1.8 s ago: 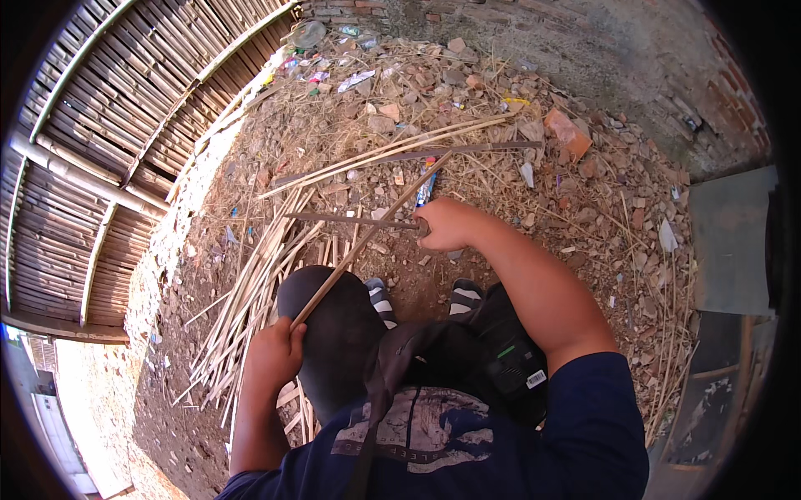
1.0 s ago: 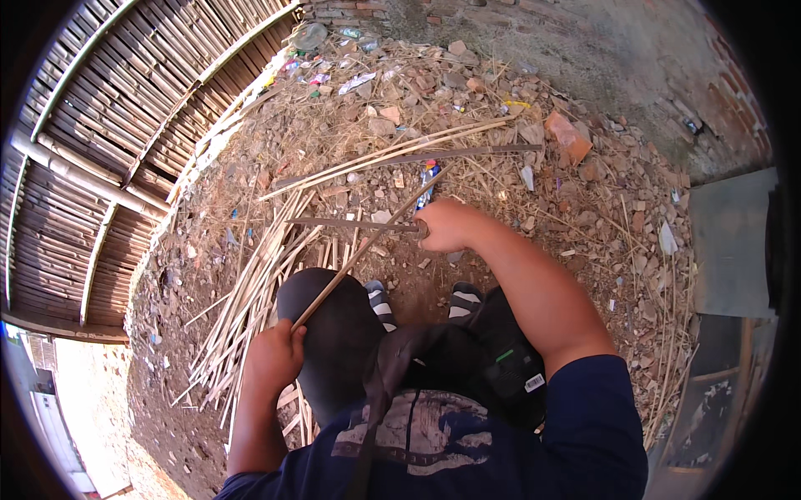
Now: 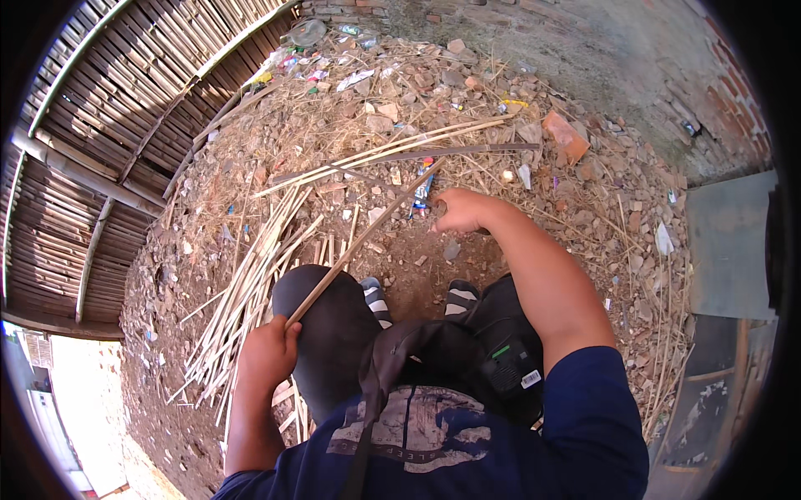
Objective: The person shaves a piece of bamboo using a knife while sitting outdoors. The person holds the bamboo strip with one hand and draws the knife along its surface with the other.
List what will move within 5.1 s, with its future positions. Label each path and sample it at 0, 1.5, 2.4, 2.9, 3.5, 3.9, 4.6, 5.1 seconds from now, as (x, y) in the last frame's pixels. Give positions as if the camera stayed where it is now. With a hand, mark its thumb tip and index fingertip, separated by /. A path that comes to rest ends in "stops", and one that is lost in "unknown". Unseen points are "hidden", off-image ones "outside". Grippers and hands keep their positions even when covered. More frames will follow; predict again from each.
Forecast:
long metal knife: (386, 186) (370, 204) (357, 220) (368, 211) (367, 202) (362, 210) (368, 199) (364, 205)

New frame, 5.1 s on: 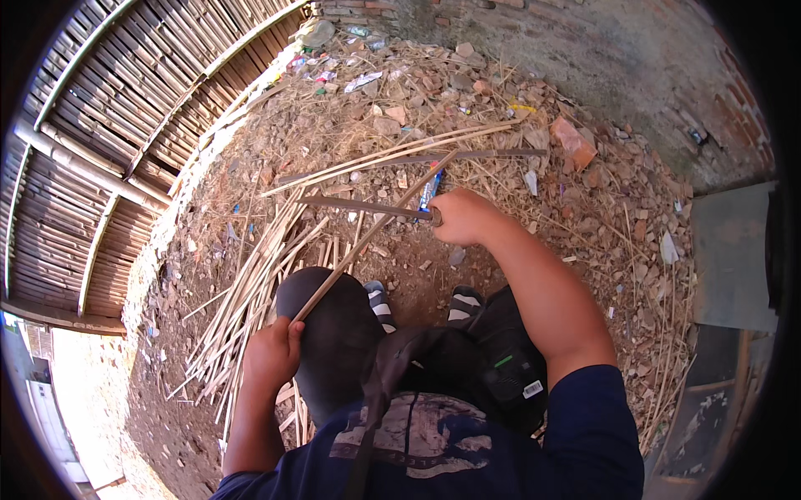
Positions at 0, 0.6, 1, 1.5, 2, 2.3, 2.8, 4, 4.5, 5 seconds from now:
long metal knife: (373, 207) (402, 173) (398, 182) (373, 230) (399, 190) (382, 210) (411, 180) (413, 164) (406, 173) (393, 178)
flat bamboo strip: (369, 235) (369, 234) (370, 236) (364, 251) (374, 239) (363, 251) hidden (372, 234) stops
right hand: (438, 233)/(440, 219) (449, 218)/(452, 208) (451, 222)/(449, 205) (440, 242)/(434, 222) (452, 236)/(451, 211) (438, 245)/(436, 222) (450, 228)/(447, 206) (455, 218)/(457, 200) (448, 215)/(453, 203) (442, 217)/(446, 204)

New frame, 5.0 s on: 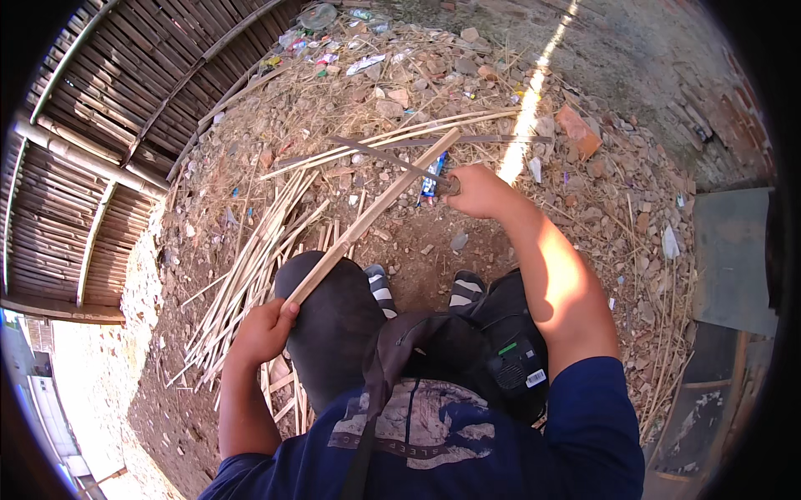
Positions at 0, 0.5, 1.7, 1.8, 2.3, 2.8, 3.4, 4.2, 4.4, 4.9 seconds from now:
long metal knife: (394, 161) (381, 180) (438, 120) (444, 115) (409, 145) (420, 123) (431, 89) (425, 102) (438, 99) (476, 91)
flat bamboo strip: (369, 217) (371, 217) (358, 216) (360, 227) (344, 248) (364, 191) (373, 137) (391, 152) (393, 142) (398, 95)
left hand: (295, 305)/(287, 321) (294, 307)/(284, 323) (282, 311)/(271, 327) (278, 313)/(264, 328) (279, 280)/(258, 279) (278, 189)/(249, 186) outside/(343, 499) (226, 458)/(249, 440) (243, 340)/(272, 287) (442, 229)/(424, 207)
right hand: (445, 202)/(448, 189) (446, 206)/(445, 192) (476, 172)/(484, 161) (479, 167)/(485, 158) (452, 200)/(451, 185) (450, 204)/(455, 201) (426, 182)/(438, 175) (428, 189)/(443, 185) (426, 180)/(436, 181) (415, 159)/(431, 169)

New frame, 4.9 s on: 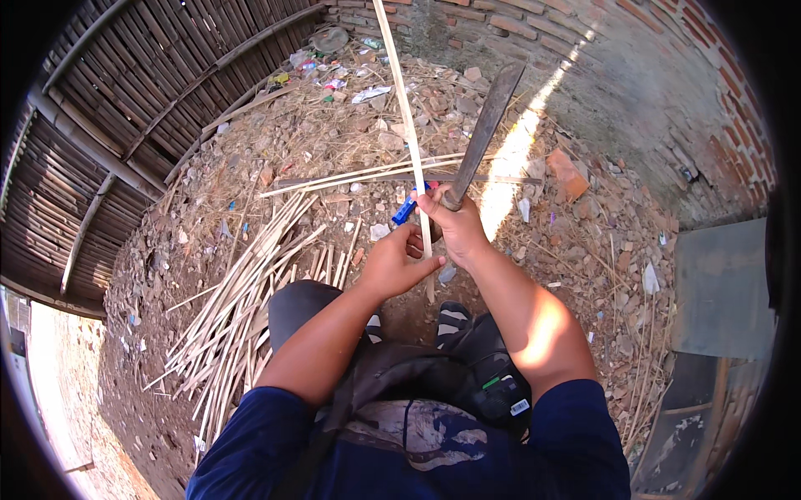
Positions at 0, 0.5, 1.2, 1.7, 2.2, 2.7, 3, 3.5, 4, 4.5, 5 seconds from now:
long metal knife: (482, 137) (445, 136) (406, 169) (447, 143) (393, 185) (402, 189) (385, 197) (428, 165) (424, 162) (422, 161) (348, 248)
flat bamboo strip: (411, 134) (419, 126) (445, 160) (444, 173) (438, 164) (445, 177) (440, 168) (444, 182) (436, 177) (441, 169) (371, 240)
left hand: (439, 261)/(422, 240) (379, 226)/(369, 231) (387, 234)/(373, 236) (386, 243)/(371, 241) (384, 239)/(371, 239) (394, 239)/(377, 239) (392, 236)/(376, 238) (394, 240)/(378, 244) (389, 239)/(373, 241) (389, 237)/(374, 242) (305, 327)/(291, 333)
right hand: (420, 195)/(434, 206) (436, 199)/(451, 194) (441, 213)/(447, 202) (461, 199)/(468, 184) (440, 224)/(447, 208) (450, 226)/(449, 212) (442, 223)/(443, 210) (461, 216)/(464, 201) (457, 210)/(464, 195) (460, 210)/(466, 193) (413, 264)/(418, 246)

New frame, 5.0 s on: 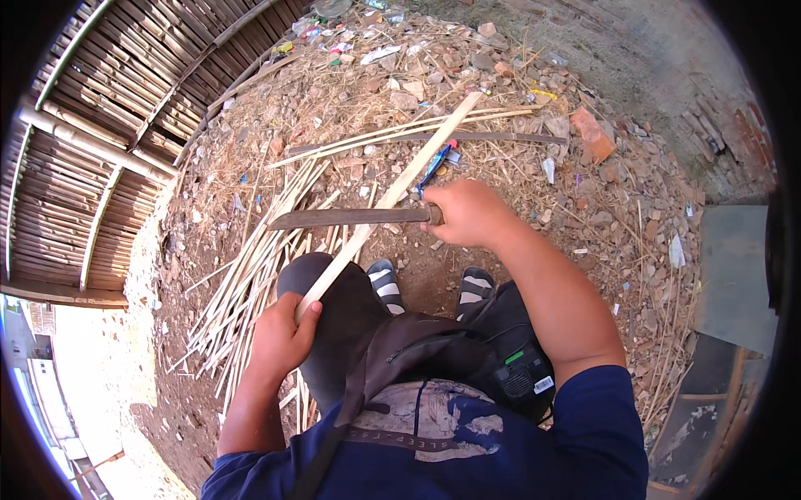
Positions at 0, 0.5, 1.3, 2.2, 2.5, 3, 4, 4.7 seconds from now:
long metal knife: (359, 216) (346, 257) (353, 202) (345, 224) (361, 203) (362, 220) (368, 195) (409, 147)
flat bamboo strip: (384, 206) (366, 230) (365, 236) (361, 237) (364, 233) (370, 241) stops
left hand: (316, 304)/(302, 310) (309, 340)/(298, 353) (309, 339)/(295, 351) (306, 339)/(296, 348) stops
right hand: (431, 231)/(436, 211) (413, 252)/(419, 235) (424, 231)/(417, 214) (423, 232)/(421, 219) (436, 228)/(432, 210) (435, 239)/(428, 221) (439, 226)/(433, 206) (452, 207)/(453, 192)

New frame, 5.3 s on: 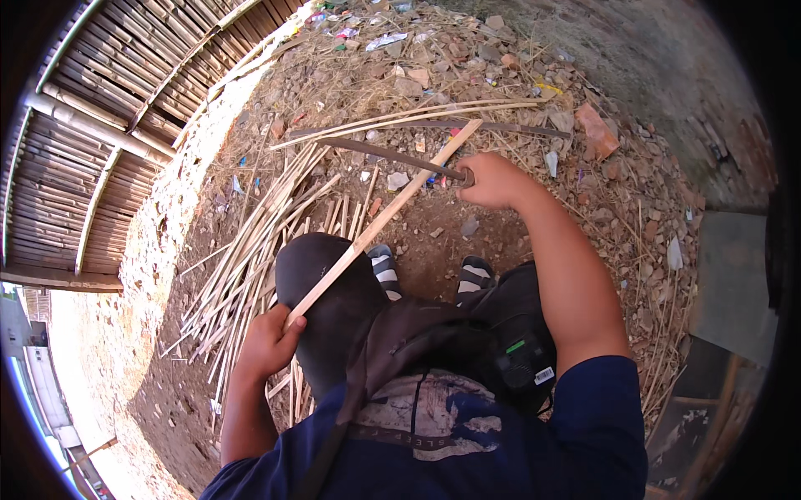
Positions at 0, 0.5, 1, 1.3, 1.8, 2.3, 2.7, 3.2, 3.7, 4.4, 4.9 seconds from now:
long metal knife: (398, 156) (444, 118) (441, 125) (430, 118) (439, 117) (402, 150) (418, 151) (390, 180) (401, 163) (424, 137) (448, 120)
right hand: (464, 189)/(466, 172) (470, 178)/(477, 171) (482, 181)/(484, 163) (469, 190)/(476, 170) (473, 181)/(482, 162) (461, 198)/(465, 181) (464, 201)/(470, 181) (465, 209)/(460, 189) (465, 208)/(460, 189) (473, 198)/(473, 179) (481, 188)/(484, 172)

